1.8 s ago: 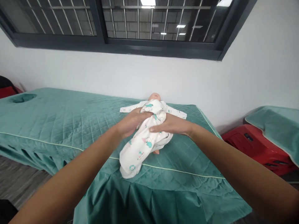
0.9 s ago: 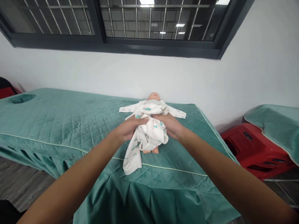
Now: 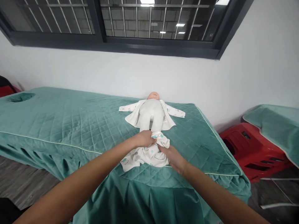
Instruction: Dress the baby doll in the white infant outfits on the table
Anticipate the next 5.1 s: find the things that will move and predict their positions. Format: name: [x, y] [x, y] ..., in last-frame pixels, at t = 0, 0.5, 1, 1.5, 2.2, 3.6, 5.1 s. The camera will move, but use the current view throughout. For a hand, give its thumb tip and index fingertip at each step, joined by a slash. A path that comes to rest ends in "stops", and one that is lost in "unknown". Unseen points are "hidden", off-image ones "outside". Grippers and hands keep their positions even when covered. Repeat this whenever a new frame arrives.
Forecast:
white printed baby pants: [147, 154] [149, 154] [151, 142] [151, 134] [150, 133] [145, 130] [145, 132]
left hand: [157, 141]/[155, 143] [161, 144]/[161, 145] [156, 137]/[162, 129] [158, 123]/[161, 118] [155, 123]/[159, 118] [142, 114]/[141, 118] [146, 122]/[146, 123]
right hand: [156, 145]/[154, 142] [160, 144]/[158, 140] [167, 134]/[165, 132] [165, 127]/[163, 124] [164, 120]/[162, 118] [148, 121]/[150, 120] [147, 117]/[149, 116]

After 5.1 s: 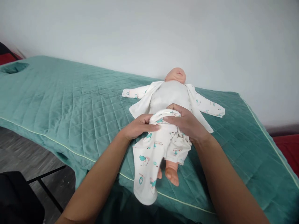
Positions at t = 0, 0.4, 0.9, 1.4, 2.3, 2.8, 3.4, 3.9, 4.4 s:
white printed baby pants: [158, 146] [158, 143] [163, 145] [164, 139] [161, 140] [166, 153] [170, 169] [163, 166] [165, 165]
left hand: [161, 128]/[160, 126] [157, 117]/[161, 117] [159, 127]/[160, 121] [160, 117]/[164, 114] [157, 121]/[162, 117] [162, 140]/[162, 139] [162, 182]/[161, 180] [148, 177]/[147, 177] [149, 171]/[148, 178]
right hand: [164, 118]/[167, 116] [159, 126]/[157, 122] [163, 120]/[166, 117] [162, 122]/[160, 118] [159, 133]/[153, 123] [158, 137]/[159, 133] [166, 141]/[164, 142] [166, 144]/[162, 143] [168, 144]/[161, 144]

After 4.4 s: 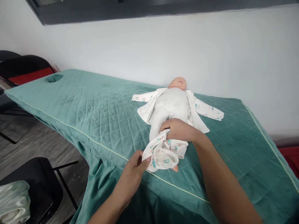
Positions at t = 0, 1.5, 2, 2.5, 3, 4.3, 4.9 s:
white printed baby pants: [164, 152] [163, 137] [166, 134] [166, 135] [166, 134] [165, 131] [165, 134]
left hand: [151, 154]/[149, 162] [150, 117]/[152, 116] [147, 123]/[151, 120] [159, 116]/[158, 116] [164, 112]/[159, 109] [158, 103]/[155, 105] [157, 106]/[154, 104]
right hand: [167, 137]/[161, 137] [163, 127]/[161, 128] [172, 112]/[170, 116] [173, 116]/[169, 114] [173, 120]/[169, 115] [186, 109]/[188, 109] [187, 120]/[186, 116]

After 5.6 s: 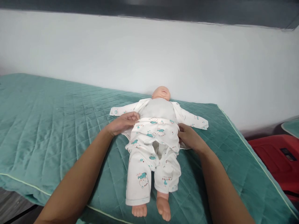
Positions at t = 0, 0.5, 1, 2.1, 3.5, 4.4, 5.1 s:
white printed baby pants: [153, 157] [153, 157] [153, 157] [155, 156] [156, 157] [154, 160] [155, 151]
left hand: [140, 122]/[137, 121] [138, 135]/[137, 126] [139, 126]/[138, 120] [145, 128]/[147, 124] [139, 124]/[140, 120] [149, 123]/[145, 123] [149, 107]/[144, 111]
right hand: [174, 134]/[173, 131] [172, 134]/[170, 128] [171, 135]/[168, 128] unknown

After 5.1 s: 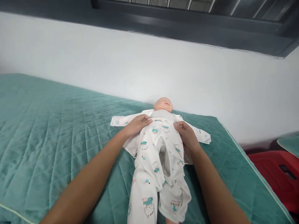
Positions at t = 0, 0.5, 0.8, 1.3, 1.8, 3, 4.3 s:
left hand: [153, 119]/[147, 123] [141, 126]/[141, 124] [148, 128]/[148, 127] [152, 128]/[150, 127] [150, 123]/[143, 124] [150, 129]/[151, 132] [154, 135]/[156, 131]
right hand: [173, 123]/[178, 127] [181, 126]/[184, 127] [181, 128]/[181, 127] [177, 132]/[177, 129] [178, 128]/[182, 130] [175, 137]/[171, 133] [175, 139]/[171, 133]

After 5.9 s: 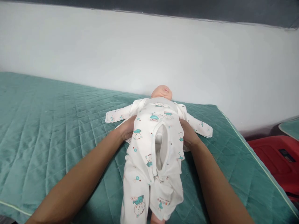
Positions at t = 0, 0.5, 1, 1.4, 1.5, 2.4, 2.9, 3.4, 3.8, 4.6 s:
white printed baby pants: [154, 162] [154, 162] [156, 160] [156, 159] [156, 159] [156, 158] [155, 160] [156, 155] [157, 152] [154, 150]
left hand: [151, 117]/[151, 123] [150, 116]/[142, 120] [150, 115]/[147, 120] [149, 114]/[149, 117] unknown
right hand: [167, 125]/[165, 124] [167, 122]/[164, 121] [167, 119]/[165, 116] [169, 123]/[167, 117] [168, 122]/[166, 117] [177, 118]/[174, 118] [165, 112]/[167, 112] [164, 105]/[167, 110] [164, 102]/[168, 106] [177, 120]/[175, 113]

